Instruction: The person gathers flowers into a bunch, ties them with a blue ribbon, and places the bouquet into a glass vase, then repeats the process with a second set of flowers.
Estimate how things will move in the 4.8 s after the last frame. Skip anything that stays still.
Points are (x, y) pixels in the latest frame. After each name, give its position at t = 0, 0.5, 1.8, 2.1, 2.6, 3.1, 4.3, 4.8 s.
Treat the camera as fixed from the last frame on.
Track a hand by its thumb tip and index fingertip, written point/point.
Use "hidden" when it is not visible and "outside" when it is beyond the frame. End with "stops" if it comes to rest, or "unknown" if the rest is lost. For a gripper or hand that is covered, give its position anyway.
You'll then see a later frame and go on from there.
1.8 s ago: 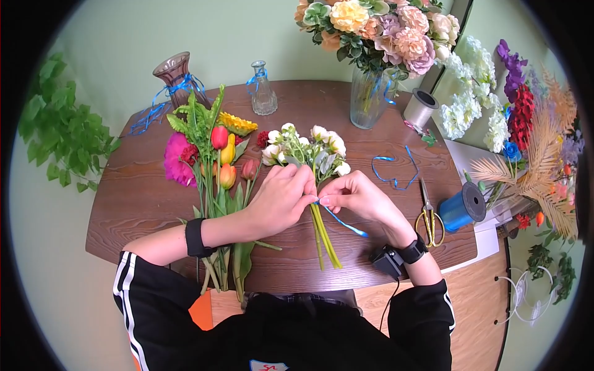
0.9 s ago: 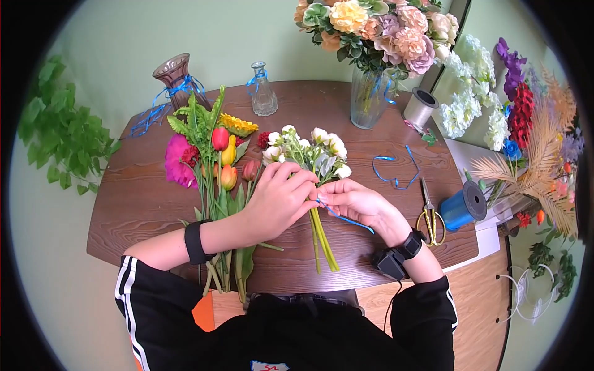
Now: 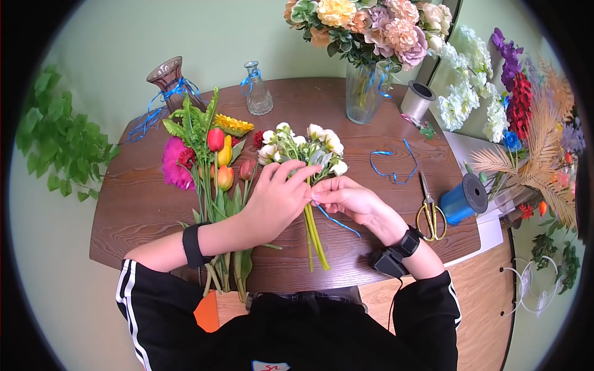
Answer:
white rose bouquet: (306, 160) (302, 163) (299, 166) (295, 146) (216, 58) outside (232, 13) (248, 43)
blue ribbon piece: (324, 212) (314, 211) (298, 222) (298, 220) (254, 129) (211, 31) (232, 43) (257, 61)
left hand: (306, 200)/(304, 195) (295, 212)/(291, 207) (298, 193)/(293, 205) (296, 184)/(292, 192) (217, 104)/(231, 80) (223, 7)/(221, 22) (234, 28)/(232, 33) (253, 63)/(248, 55)
right hand: (312, 194)/(312, 200) (312, 204)/(306, 202) (298, 201)/(302, 205) (290, 205)/(292, 188) (244, 106)/(235, 88) (226, 61)/(238, 63) (244, 69)/(251, 60) (259, 85)/(271, 57)

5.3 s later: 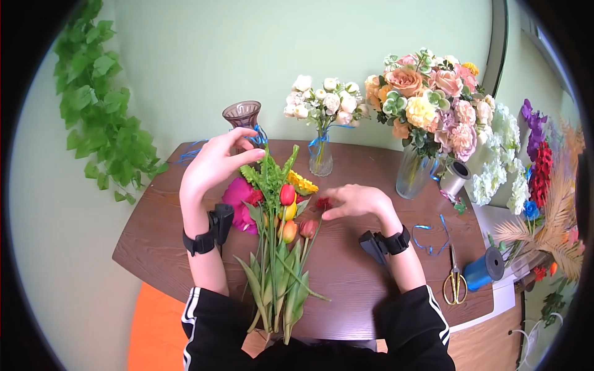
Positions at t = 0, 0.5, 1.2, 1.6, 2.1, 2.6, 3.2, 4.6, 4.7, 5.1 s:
dusty pink tulip: (308, 229) (308, 229) (298, 211) (320, 180) (374, 140) (419, 132) (349, 65) (376, 109) (370, 119) (356, 138)
dark red daisy: (322, 204) (322, 204) (311, 170) (326, 124) (457, 93) (520, 129) (465, 70) (361, 131) (355, 144) (345, 162)
left hand: (260, 152)/(252, 137) (255, 168)/(247, 164) (289, 231)/(271, 236) (300, 227)/(282, 232) (363, 219)/(356, 200) (360, 204)/(347, 210) (333, 174)/(333, 155) (348, 218)/(324, 206) (346, 224)/(322, 211) (340, 239)/(323, 229)
right hand: (325, 217)/(326, 197) (290, 233)/(314, 245) (293, 234)/(299, 221) (325, 207)/(336, 189) (372, 171)/(387, 162) (413, 152)/(429, 146) (426, 150)/(411, 145) (337, 188)/(342, 181) (337, 195)/(343, 189) (335, 210)/(340, 205)

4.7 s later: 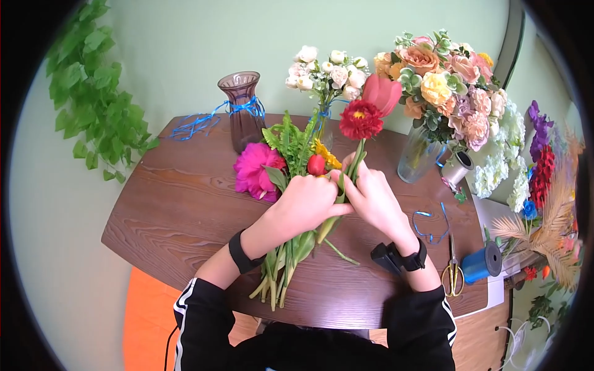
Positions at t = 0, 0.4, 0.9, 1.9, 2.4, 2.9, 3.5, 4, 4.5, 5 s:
dusty pink tulip: (381, 96) (365, 114) (360, 115) (336, 81) (285, 71) (258, 48) (287, 43) (270, 33) (285, 20) (386, 82)
dark red daisy: (361, 121) (350, 139) (334, 136) (313, 99) (266, 93) (233, 81) (246, 73) (217, 86) (242, 53) (353, 97)
red tulip: (316, 165) (316, 165) (316, 165) (316, 165) (316, 165) (351, 141) (383, 113) (424, 106) (407, 104) (446, 120)
orange tulip: (320, 200) (320, 200) (320, 200) (320, 200) (320, 200) (335, 175) (358, 149) (390, 140) (389, 136) (394, 144)
left hand: (350, 207)/(323, 191) (342, 222)/(323, 210) (334, 214)/(324, 209) (321, 173)/(313, 173) (319, 165)/(312, 166) (306, 158)/(301, 161) (311, 160)/(311, 155) (316, 161)/(314, 156) (312, 161)/(316, 150) (361, 222)/(350, 178)
right hand: (342, 174)/(348, 168) (338, 190)/(344, 185) (332, 192)/(337, 182) (317, 224)/(318, 203) (318, 224)/(319, 213) (330, 194)/(336, 192) (353, 190)/(350, 174) (379, 185)/(376, 165) (382, 179)/(375, 159) (374, 189)/(375, 167)

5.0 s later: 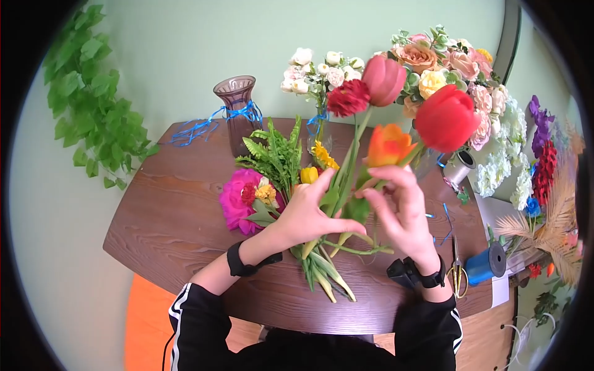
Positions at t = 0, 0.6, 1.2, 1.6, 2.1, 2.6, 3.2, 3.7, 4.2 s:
dusty pink tulip: (382, 82) (362, 72) (296, 47) (244, 37) (238, 37) (240, 48) (301, 54) hidden hidden
dark red daisy: (348, 98) (340, 94) (235, 73) (216, 95) (208, 100) (217, 86) (284, 91) (238, 107) (202, 121)
red tulip: (445, 120) (439, 134) (237, 24) (201, 48) (189, 51) (177, 70) (361, 73) (234, 64) (191, 78)
orange tulip: (390, 148) (371, 144) (364, 153) (364, 136) (362, 114) (360, 92) (322, 103) (296, 88) (261, 92)
left hand: (359, 227)/(347, 182) (346, 187)/(348, 168) (329, 172)/(301, 138) (332, 174)/(306, 136) (326, 170)/(311, 145) (318, 156)/(317, 145) (341, 181)/(336, 169) (322, 164)/(317, 157) (302, 157)/(301, 158)
right hand: (372, 194)/(372, 171) (371, 189)/(364, 157) (361, 200)/(368, 199) (358, 237)/(363, 231) (338, 242)/(346, 242) (351, 183)/(350, 184) (338, 201)/(350, 202) (335, 220)/(349, 222) (337, 229)/(349, 232)

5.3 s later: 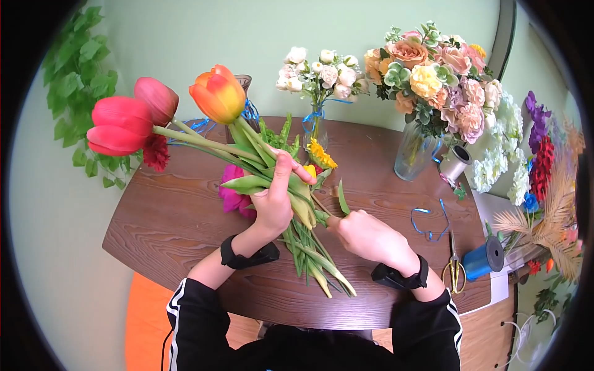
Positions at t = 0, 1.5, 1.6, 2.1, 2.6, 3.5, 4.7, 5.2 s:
dusty pink tulip: (156, 101) (119, 102) (131, 85) (148, 68) (169, 74) (58, 136) (229, 63) (239, 72)
dark red daisy: (155, 153) (120, 134) (128, 118) (138, 101) (158, 102) (64, 169) (215, 97) (226, 108)
red tulip: (121, 126) (87, 149) (92, 125) (101, 101) (135, 77) (36, 196) (175, 112) (202, 149)
orange tulip: (219, 96) (158, 105) (171, 92) (194, 74) (212, 79) (86, 117) (275, 110) (282, 123)
magenta peony: (235, 190) hidden hidden hidden (218, 167) (236, 145) (307, 27) (295, 54)
yellow marigold: hidden hidden hidden hidden hidden (259, 154) (329, 132) (313, 135)
green fern sprig: (278, 139) (278, 139) (278, 139) (271, 105) (263, 105) (257, 155) stops
left hand: (284, 155)/(288, 159) (227, 128)/(230, 133) (235, 128)/(238, 133) (247, 131)/(246, 137) (256, 124)/(257, 128) (164, 134)/(167, 130) (312, 159)/(316, 153) (322, 167)/(315, 162)
right hand: (340, 234)/(341, 230) (341, 206)/(338, 210) (350, 191)/(346, 200) (372, 167)/(376, 184) (344, 199)/(338, 200) (349, 177)/(353, 191) (338, 185)/(325, 185) (329, 196)/(328, 184)

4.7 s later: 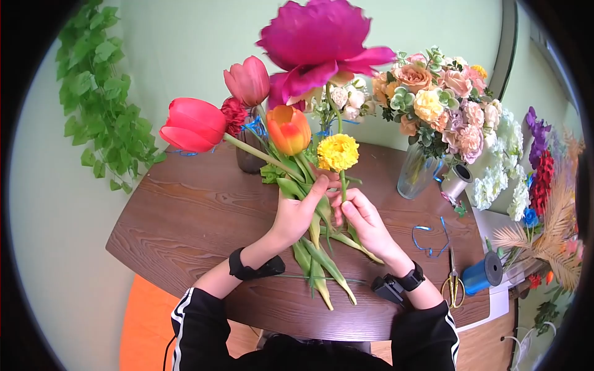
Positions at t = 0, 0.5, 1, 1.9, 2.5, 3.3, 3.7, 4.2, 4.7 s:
dusty pink tulip: (248, 83) (256, 91) (252, 85) (272, 81) (266, 72) (256, 57) (181, 60) (148, 96) (237, 89)
dark red daisy: (233, 114) (243, 124) (246, 118) (254, 105) (216, 114) (213, 110) (164, 109) (150, 143) (223, 126)
red tulip: (194, 125) (218, 162) (220, 120) (211, 100) (161, 121) (150, 127) (109, 122) (98, 182) (194, 168)
orange tulip: (289, 130) (294, 143) (296, 131) (309, 129) (280, 134) (301, 127) (225, 97) (206, 120) (289, 138)
magenta peony: (320, 51) (308, 76) (344, 89) (377, 96) (318, 72) (325, 67) (232, 44) (192, 54) (262, 79)
yellow marigold: (338, 153) (323, 155) (324, 160) (396, 135) (444, 120) (376, 58) (255, 15) (220, 23) (284, 61)
green fern sprig: (274, 170) (274, 170) (274, 170) (274, 170) (274, 170) (274, 170) (306, 166) (355, 88) (339, 70)
left hand: (322, 177)/(325, 172) (331, 185)/(324, 180) (333, 185)/(327, 181) (344, 200)/(334, 177) (334, 197)/(332, 172) (331, 195)/(337, 180) (287, 156)/(286, 137) (283, 160)/(277, 140) (337, 191)/(329, 167)
right hand: (344, 203)/(332, 202) (336, 213)/(334, 201) (347, 235)/(354, 233) (353, 199)/(351, 192) (384, 186)/(390, 178) (349, 204)/(352, 200) (339, 223)/(338, 212) (353, 194)/(353, 174) (341, 223)/(335, 189)

